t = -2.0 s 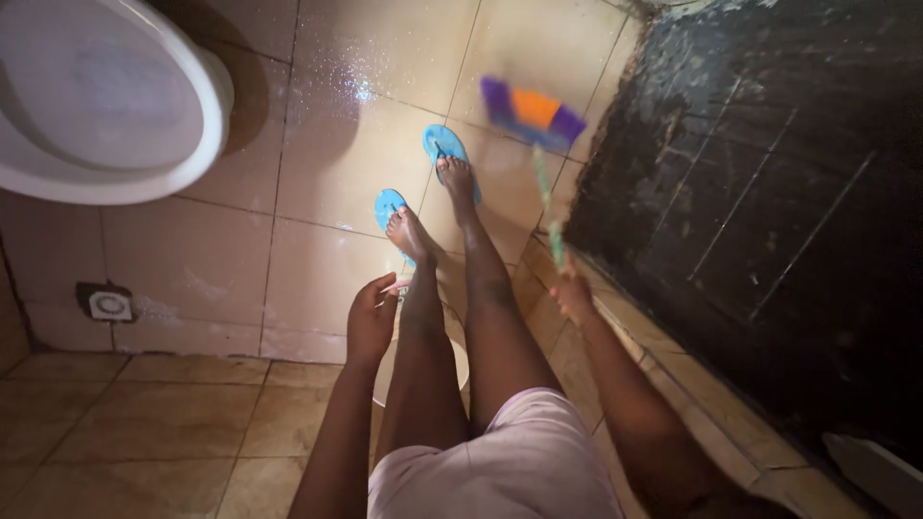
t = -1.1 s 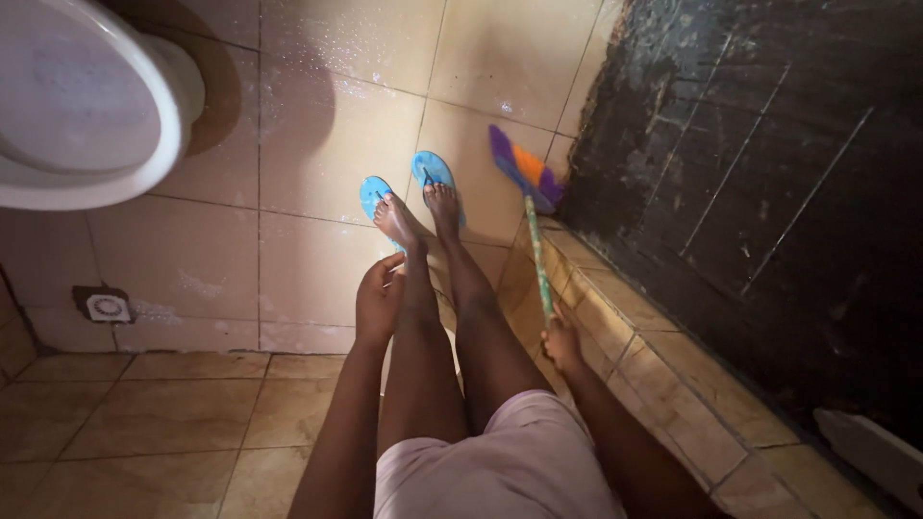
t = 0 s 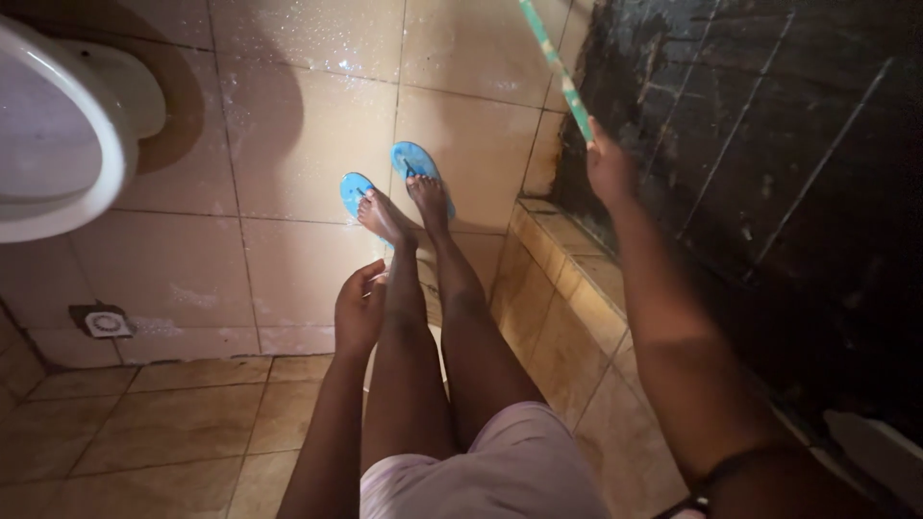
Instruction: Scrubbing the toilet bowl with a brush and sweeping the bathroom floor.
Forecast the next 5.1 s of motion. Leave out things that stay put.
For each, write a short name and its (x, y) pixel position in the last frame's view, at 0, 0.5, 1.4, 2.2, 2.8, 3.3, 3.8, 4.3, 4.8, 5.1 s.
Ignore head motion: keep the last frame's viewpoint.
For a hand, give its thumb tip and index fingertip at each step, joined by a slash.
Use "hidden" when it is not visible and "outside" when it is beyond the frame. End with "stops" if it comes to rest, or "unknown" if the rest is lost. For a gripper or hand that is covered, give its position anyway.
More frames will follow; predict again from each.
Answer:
purple and orange broom with green handle: (535, 24) (520, 18) (394, 104) (498, 29) (379, 67) (457, 3) (421, 20) (307, 167) (368, 117) (281, 196)
left hand: (382, 279)/(381, 263) (385, 269)/(383, 251) (389, 266)/(387, 249) (386, 258)/(385, 241) (390, 269)/(388, 252) (384, 274)/(382, 255) (392, 259)/(391, 240) (378, 268)/(378, 251) (373, 274)/(373, 258) (365, 297)/(366, 281)
right hand: (593, 145)/(596, 122) (588, 125)/(588, 101) (527, 205)/(521, 179) (612, 157)/(613, 133) (527, 140)/(514, 113) (567, 92)/(564, 61) (559, 117)/(555, 85) (458, 178)/(446, 161) (499, 172)/(486, 142) (438, 214)/(416, 196)

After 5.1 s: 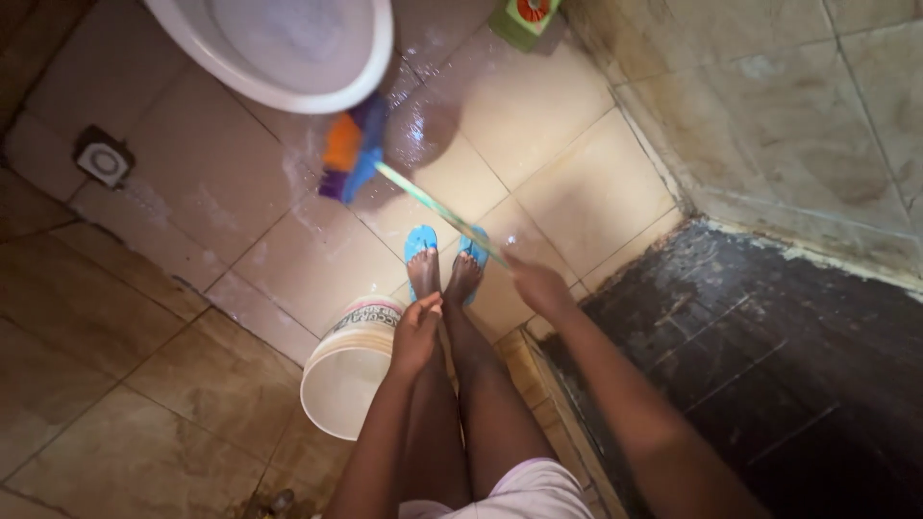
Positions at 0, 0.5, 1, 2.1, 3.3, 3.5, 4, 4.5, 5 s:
purple and orange broom with green handle: (401, 183) (425, 194) (434, 230) (577, 149) (646, 244) (617, 271) (627, 246) (584, 258) (537, 289)
left hand: (435, 308)/(436, 294) (432, 315)/(434, 303) (404, 326)/(406, 312) (417, 332)/(419, 317) (524, 321)/(523, 306) (530, 318)/(527, 303) (521, 305)/(521, 294) (499, 277)/(496, 268) (495, 269)/(496, 258)
right hand: (518, 276)/(508, 253) (501, 277)/(492, 249) (517, 294)/(508, 272) (596, 257)/(605, 240) (607, 331)/(606, 318) (591, 363)/(590, 349) (584, 332)/(597, 315) (553, 336)/(557, 323) (515, 350)/(527, 335)

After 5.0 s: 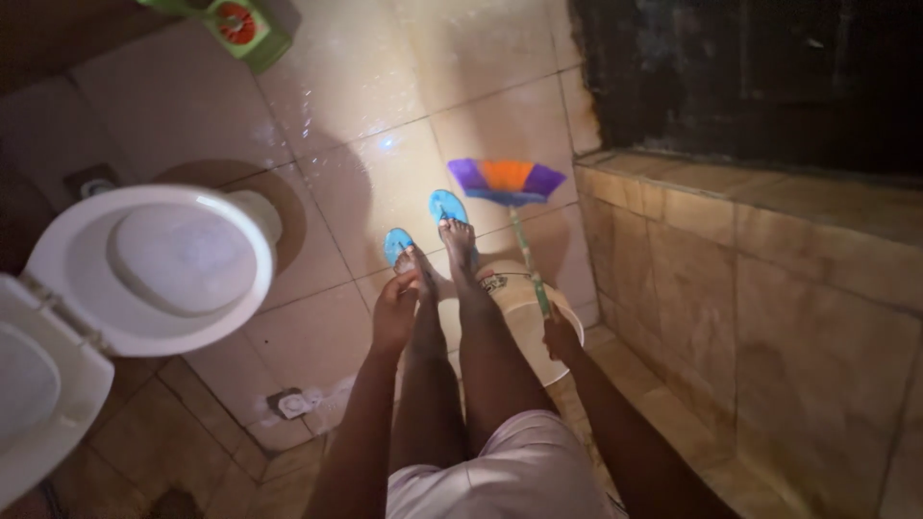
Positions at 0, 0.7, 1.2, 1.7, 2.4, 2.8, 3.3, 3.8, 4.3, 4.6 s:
purple and orange broom with green handle: (519, 229) (479, 180) (471, 107) (479, 55) (393, 105) (423, 87) (344, 178) (338, 75) (440, 165) (343, 142)
left hand: (413, 288)/(413, 273) (439, 284)/(438, 275) (462, 253)/(462, 243) (469, 241)/(470, 227) (452, 250)/(454, 238) (434, 263)/(437, 247) (426, 301)/(426, 287) (417, 316)/(417, 303) (419, 307)/(419, 291) (422, 309)/(423, 294)
right hand: (540, 300)/(546, 273) (528, 283)/(531, 255) (558, 210)/(556, 187) (572, 142)/(569, 115) (519, 51)/(497, 49) (564, 75)/(546, 55) (463, 159)/(447, 142) (373, 64)/(371, 47) (555, 181)/(547, 161) (488, 141)/(476, 119)

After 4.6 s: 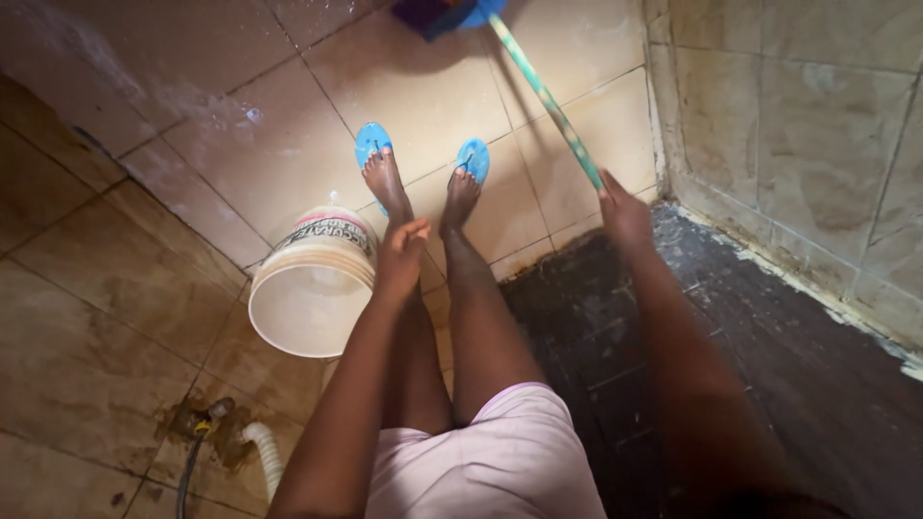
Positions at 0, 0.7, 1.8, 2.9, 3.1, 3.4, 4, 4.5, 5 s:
purple and orange broom with green handle: (515, 50) (440, 75) (371, 133) (187, 68) (205, 93) (312, 172) (410, 185) (319, 92) (231, 20)
white plastic bucket: (316, 284) (316, 284) (316, 284) (316, 284) (316, 284) (316, 284) (316, 284) (316, 284) (302, 242)
left hand: (423, 233)/(426, 221) (440, 245)/(442, 231) (388, 275)/(390, 256) (368, 247)/(379, 232) (396, 199)/(397, 188) (418, 201)/(416, 188) (440, 248)/(441, 236) (332, 198)/(343, 207) (306, 218)/(322, 214)
right hand: (604, 195)/(606, 174) (556, 175)/(553, 150) (491, 220)/(479, 193) (266, 75)/(230, 57) (335, 84)/(303, 67) (415, 116)/(397, 108) (448, 95)/(437, 107) (434, 55)/(445, 48) (245, 22)/(236, 8)

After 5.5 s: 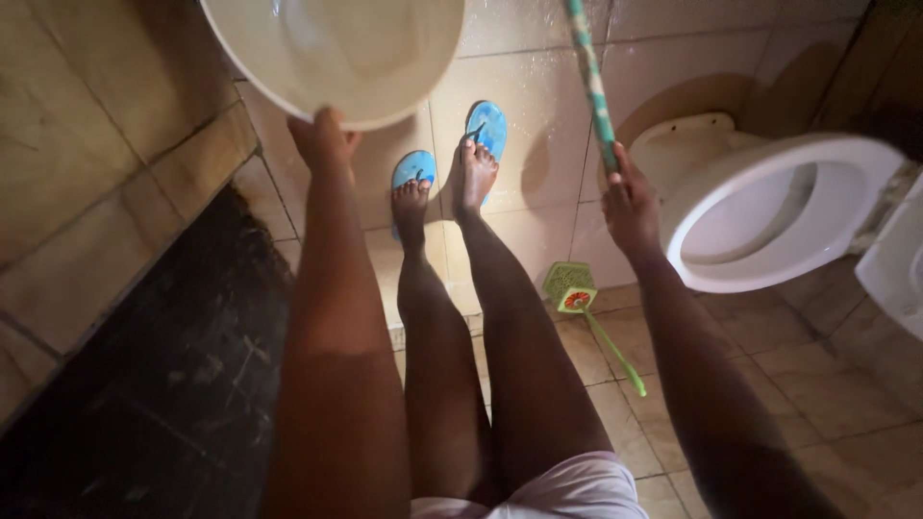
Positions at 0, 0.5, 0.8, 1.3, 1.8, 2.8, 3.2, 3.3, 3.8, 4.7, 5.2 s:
purple and orange broom with green handle: (580, 32) outside (542, 30) (573, 118) (730, 85) (617, 118) (622, 128) (606, 156) (544, 264) (629, 322) (681, 316)
white plastic bucket: (335, 36) (298, 127) (294, 121) (245, 33) (147, 24) stops
left hand: (334, 114)/(304, 101) (325, 227)/(303, 220) (330, 215)/(311, 211) (323, 81)/(323, 79) (359, 121)/(342, 109) (491, 250)/(478, 228) (500, 274)/(487, 250) (485, 285)/(473, 263) (474, 282)/(461, 260) (572, 393)/(563, 366) (618, 398)/(604, 376)
right hand: (615, 171)/(617, 142) (473, 30)/outside (672, 180)/(672, 151) (582, 280)/(585, 254) (712, 135)/(695, 137) (596, 243)/(584, 238) (595, 175)/(615, 149) (609, 151)/(603, 146) (511, 371)/(521, 352) (574, 401)/(582, 391) (628, 365)/(635, 354)

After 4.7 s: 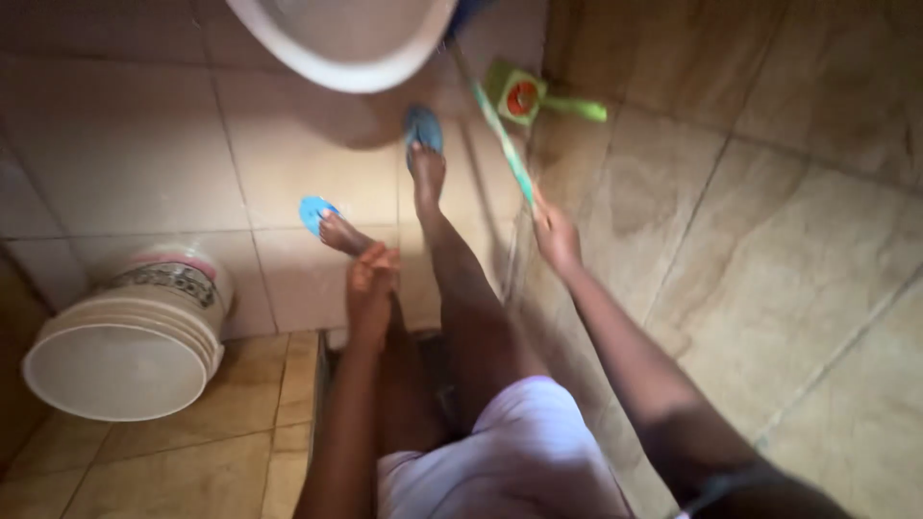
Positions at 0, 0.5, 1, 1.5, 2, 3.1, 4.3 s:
purple and orange broom with green handle: (473, 87) outside outside outside hidden outside (357, 138)
left hand: (389, 258)/(383, 240) (443, 201)/(436, 193) (417, 198)/(409, 190) (432, 171)/(426, 165) (424, 183)/(419, 174) (411, 221)/(399, 210) (332, 294)/(330, 276)
right hand: (539, 207)/(538, 189) (547, 107)/(549, 84) outside outside outside outside (434, 241)/(428, 220)

